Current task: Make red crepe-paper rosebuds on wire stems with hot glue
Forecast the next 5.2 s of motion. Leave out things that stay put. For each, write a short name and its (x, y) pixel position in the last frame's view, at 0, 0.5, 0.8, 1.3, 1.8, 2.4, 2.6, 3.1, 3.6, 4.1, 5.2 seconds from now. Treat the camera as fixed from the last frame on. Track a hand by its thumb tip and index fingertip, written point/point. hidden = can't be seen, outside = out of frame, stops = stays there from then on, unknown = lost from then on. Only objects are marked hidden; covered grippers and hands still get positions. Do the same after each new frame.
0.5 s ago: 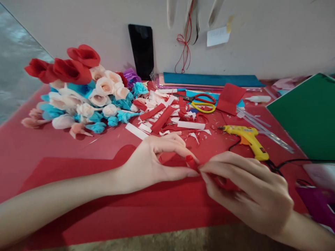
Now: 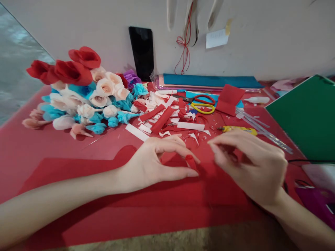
red crepe-paper rosebud on wire stem: (191, 162) (186, 151) (186, 151) (191, 153) (189, 157) (189, 175) (188, 172) (191, 149) (188, 148) stops
left hand: (197, 174)/(196, 166) (191, 159)/(190, 154) (193, 159)/(192, 155) (188, 152)/(194, 157) (193, 163)/(196, 159) (189, 164)/(195, 159) (191, 166)/(194, 161) (189, 154)/(194, 150) (176, 159)/(181, 160) (178, 160)/(180, 162) (177, 159)/(177, 163)
right hand: (217, 145)/(214, 149) (205, 140)/(195, 126) (196, 164)/(193, 163) (199, 164)/(197, 168) (199, 164)/(197, 172) (204, 161)/(197, 163) (203, 164)/(198, 166) (205, 158)/(198, 156) (189, 155)/(195, 163) (189, 157)/(195, 167) (191, 158)/(192, 167)

